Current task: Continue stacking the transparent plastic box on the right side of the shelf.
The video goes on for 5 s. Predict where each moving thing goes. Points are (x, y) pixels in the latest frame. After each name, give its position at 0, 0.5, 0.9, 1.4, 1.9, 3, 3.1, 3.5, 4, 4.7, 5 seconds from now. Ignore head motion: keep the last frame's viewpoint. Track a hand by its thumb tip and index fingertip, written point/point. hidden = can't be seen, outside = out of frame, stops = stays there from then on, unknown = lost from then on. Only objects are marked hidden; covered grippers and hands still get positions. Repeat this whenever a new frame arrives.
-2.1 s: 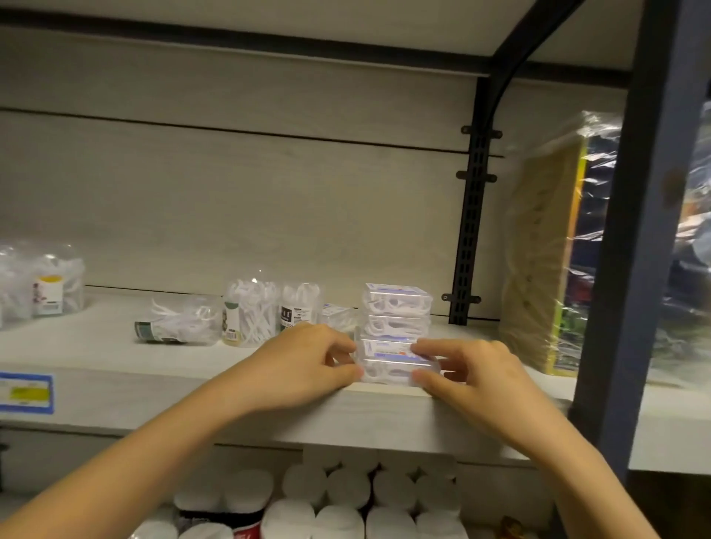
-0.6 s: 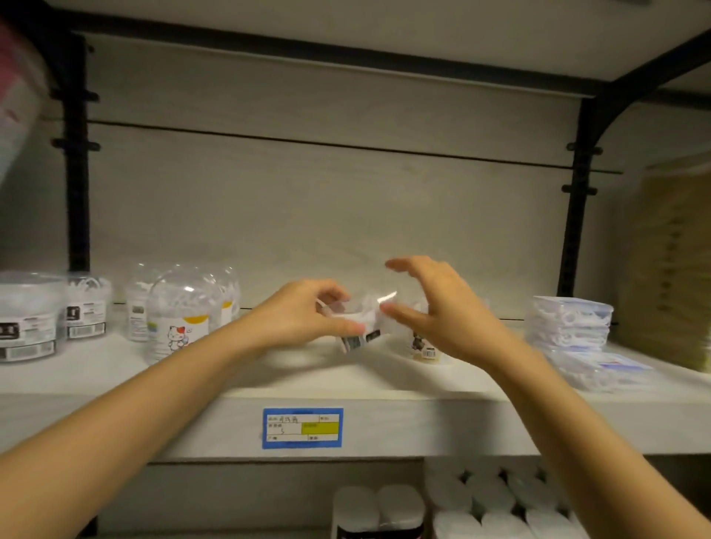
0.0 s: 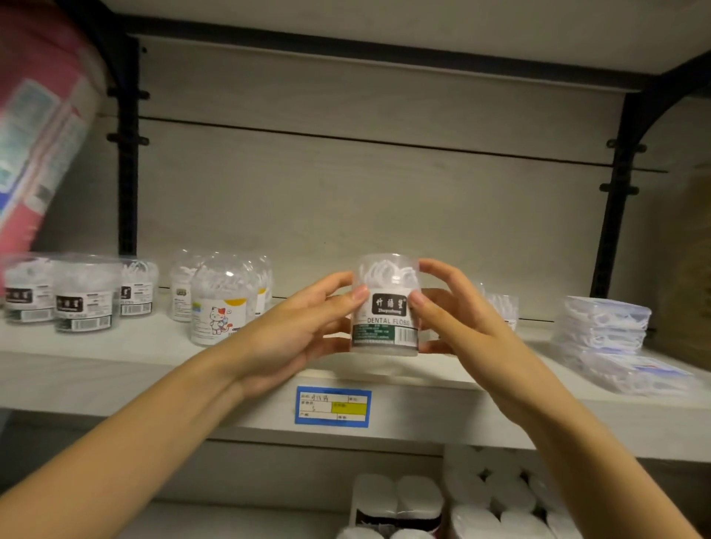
clear dental floss jar with black and green label: (387, 304) (276, 337) (18, 275) outside outside hidden hidden hidden hidden hidden outside
clear dental floss jar with black and green label: (502, 313) (502, 313) (502, 313) (502, 313) (502, 313) (502, 313) (502, 313) (502, 313) (552, 295) (532, 336) (376, 354)
left hand: (368, 295)/(388, 281) (261, 325)/(273, 268) (15, 260)/(40, 208) outside outside (380, 309)/(389, 310) (417, 310)/(423, 310) (492, 305)/(472, 257) (503, 298)/(489, 245) (544, 394)/(530, 273) (360, 339)/(366, 291)
right hand: (415, 299)/(403, 261) (308, 339)/(309, 267) (16, 279)/(73, 207) outside outside/(19, 250) (434, 327)/(426, 327) (472, 322)/(465, 322) (501, 292)/(489, 268) (545, 272)/(533, 252) (556, 324)/(514, 288) (398, 348)/(386, 282)

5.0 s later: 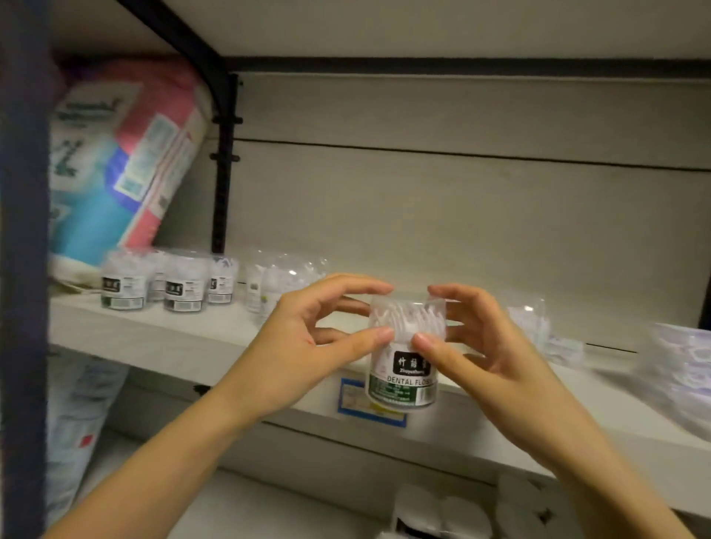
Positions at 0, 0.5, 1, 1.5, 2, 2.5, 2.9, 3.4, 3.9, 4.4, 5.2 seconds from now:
clear dental floss jar with black and green label: (405, 351) (149, 259) (148, 282) stops
domed floss jar with green cartoon figure: (526, 322) (526, 322) (526, 322) (526, 322) (526, 322) (512, 333) (519, 317) (452, 327) (169, 284) (204, 267) (239, 287)
left hand: (391, 336)/(402, 293) (140, 242)/(151, 211) (137, 263)/(154, 243) (139, 267)/(158, 250) (325, 295)/(332, 287) (494, 333)/(485, 304) (501, 295)/(513, 295) (417, 314)/(437, 285) (132, 272)/(183, 226) (188, 252)/(213, 227) (232, 270)/(242, 255)
right hand: (425, 347)/(424, 286) (140, 241)/(185, 210) (138, 265)/(184, 243) (136, 273)/(180, 249) (373, 291)/(363, 285) (493, 318)/(524, 291) (547, 293)/(518, 300) (480, 303)/(434, 286) (153, 275)/(203, 221) (192, 258)/(227, 224) (228, 277)/(258, 244)

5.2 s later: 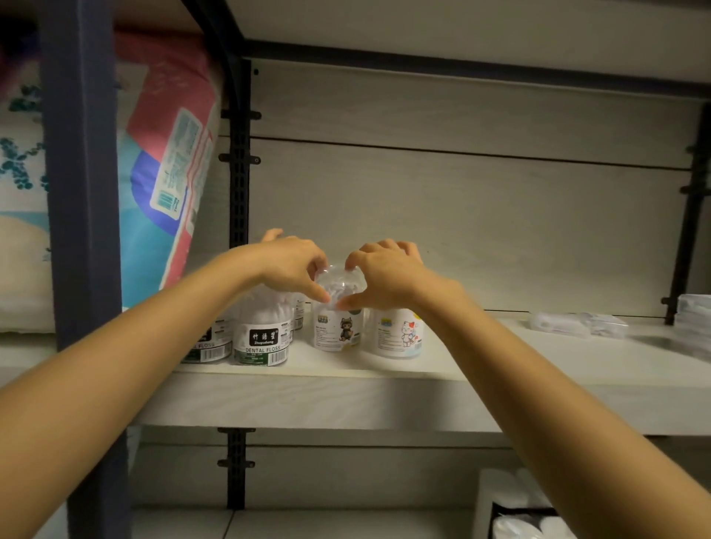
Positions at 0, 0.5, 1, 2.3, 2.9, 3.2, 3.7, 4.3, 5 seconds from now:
clear plastic floss box with purple label: (558, 323) (558, 323) hidden (643, 327) outside outside outside stops
clear plastic floss box with purple label: (605, 326) (605, 326) (605, 326) (605, 326) (605, 326) (605, 326) (605, 326) (615, 327) outside
left hand: (337, 294)/(325, 273) (464, 273)/(450, 278) (553, 320)/(563, 325) (692, 318)/(630, 313) outside outside (690, 324)/(663, 325) (641, 326)/(609, 332) outside/(706, 304)
right hand: (332, 301)/(342, 260) (490, 306)/(480, 305) (568, 312)/(557, 294) (700, 361)/(672, 293) outside outside outside outside outside

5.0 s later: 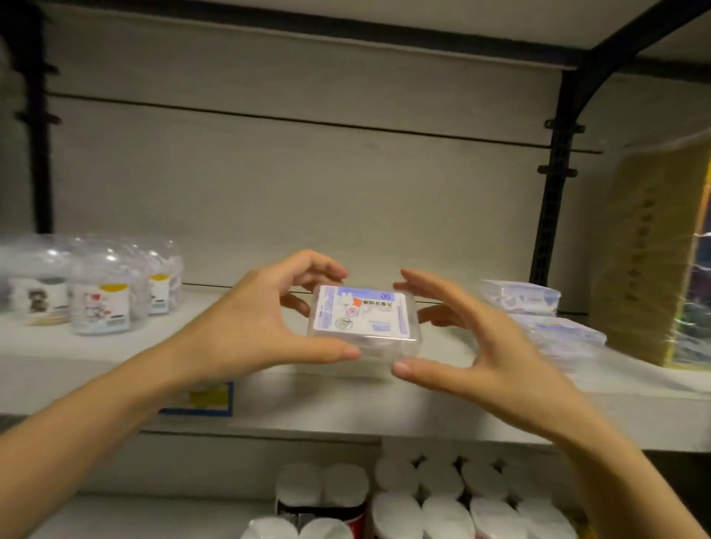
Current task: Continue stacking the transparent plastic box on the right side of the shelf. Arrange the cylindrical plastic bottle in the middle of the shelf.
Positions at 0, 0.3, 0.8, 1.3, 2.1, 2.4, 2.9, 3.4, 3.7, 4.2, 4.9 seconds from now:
domed floss jar with green cartoon figure: (41, 282) (41, 282) (41, 282) (41, 282) (41, 282) (41, 282) (41, 282) (43, 287) (22, 278) (24, 254) (315, 288)
domed floss jar with white cat and yellow label: (106, 288) (106, 288) (106, 288) (106, 288) (106, 288) (106, 288) (106, 288) (109, 292) (120, 276) (132, 250) (414, 309)
clear plastic floss box with purple label: (364, 319) (357, 333) (552, 291) (545, 302) (551, 307) stops
left hand: (364, 368)/(360, 280) (349, 382)/(346, 291) (590, 311)/(533, 264) (560, 308)/(524, 285) (279, 371)/(296, 373) (22, 360)/(57, 361) (55, 216)/(62, 196) (64, 267)/(72, 233) (40, 250)/(62, 228) (30, 222)/(72, 202) (346, 270)/(330, 226)
right hand: (397, 376)/(394, 272) (368, 382)/(369, 294) (592, 316)/(571, 259) (594, 317)/(567, 281) (394, 385)/(380, 393) (100, 378)/(130, 365) (49, 250)/(99, 212) (56, 276)/(95, 236) (60, 255)/(112, 220) (71, 230)/(118, 174) (393, 293)/(396, 247)

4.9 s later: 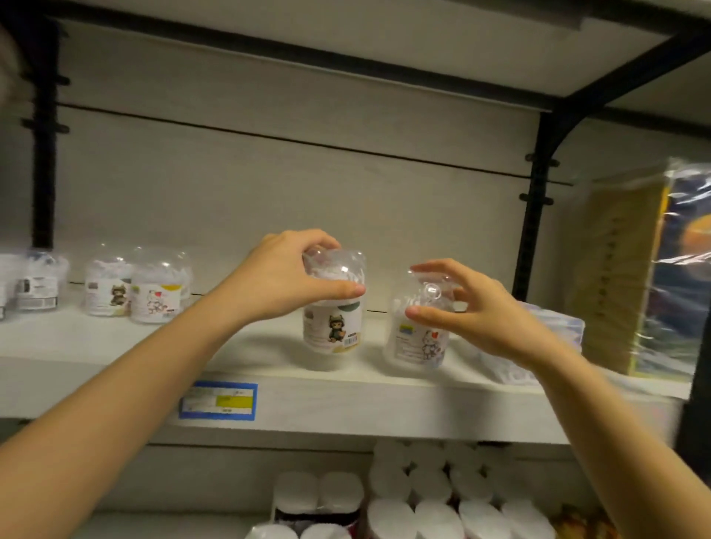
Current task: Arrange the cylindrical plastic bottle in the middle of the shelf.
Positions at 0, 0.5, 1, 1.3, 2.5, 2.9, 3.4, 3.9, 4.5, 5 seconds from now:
domed floss jar with green cartoon figure: (334, 301) (358, 328) (351, 308) (350, 305) (350, 306) (350, 306) (350, 306) (350, 306) (350, 306) hidden
domed floss jar with white cat and yellow label: (421, 321) (424, 333) (397, 310) (396, 308) (396, 311) (396, 311) (396, 311) (396, 311) (396, 311) hidden
domed floss jar with green cartoon figure: (109, 282) (109, 282) (109, 282) (109, 282) (109, 282) (107, 282) (40, 255) (45, 260) (315, 289) (357, 324)
domed floss jar with white cat and yellow label: (160, 287) (160, 287) (160, 287) (160, 287) (160, 287) (163, 289) (117, 262) (176, 273) (484, 300) (429, 331)
left hand: (366, 286)/(347, 246) (383, 307)/(371, 272) (365, 296)/(354, 266) (363, 295)/(352, 267) (113, 249)/(114, 231) (122, 265)/(124, 254) (46, 222)/(76, 221) (28, 228)/(110, 223) (334, 276)/(321, 245) (374, 305)/(359, 282)
right hand: (407, 307)/(406, 266) (420, 328)/(419, 272) (397, 306)/(402, 272) (397, 306)/(401, 274) (140, 265)/(176, 236) (135, 274)/(171, 251) (79, 234)/(145, 213) (165, 250)/(198, 219) (497, 295)/(473, 243) (419, 316)/(414, 280)

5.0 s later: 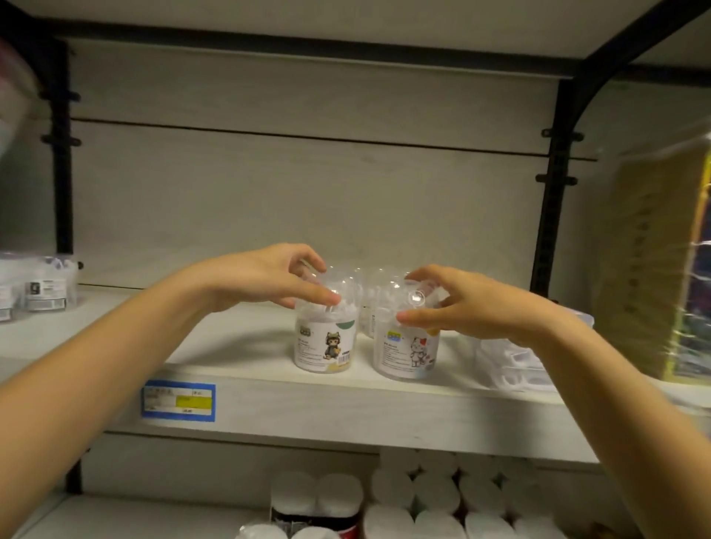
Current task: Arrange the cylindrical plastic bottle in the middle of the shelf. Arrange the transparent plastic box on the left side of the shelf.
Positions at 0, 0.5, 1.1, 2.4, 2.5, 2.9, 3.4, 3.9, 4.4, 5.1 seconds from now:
domed floss jar with white cat and yellow label: (407, 329) (402, 322) (394, 311) stops
clear plastic floss box with purple label: (569, 320) (569, 320) (569, 320) (568, 299) (566, 298) (519, 304) (459, 338) (189, 392) (153, 324) (113, 333)
left hand: (342, 301)/(335, 277) (351, 305)/(344, 271) (383, 270)/(377, 228) (528, 337)/(525, 257) (533, 340)/(523, 258) (494, 295)/(468, 252) (436, 340)/(442, 323) (166, 388)/(185, 339) (135, 317)/(156, 299) (93, 320)/(129, 305)
right hand: (392, 313)/(395, 274) (388, 307)/(399, 269) (468, 230)/(481, 188) (609, 314)/(597, 268) (601, 316)/(597, 265) (559, 338)/(540, 293) (446, 355)/(446, 319) (240, 405)/(235, 353) (182, 323)/(192, 298) (156, 330)/(172, 292)

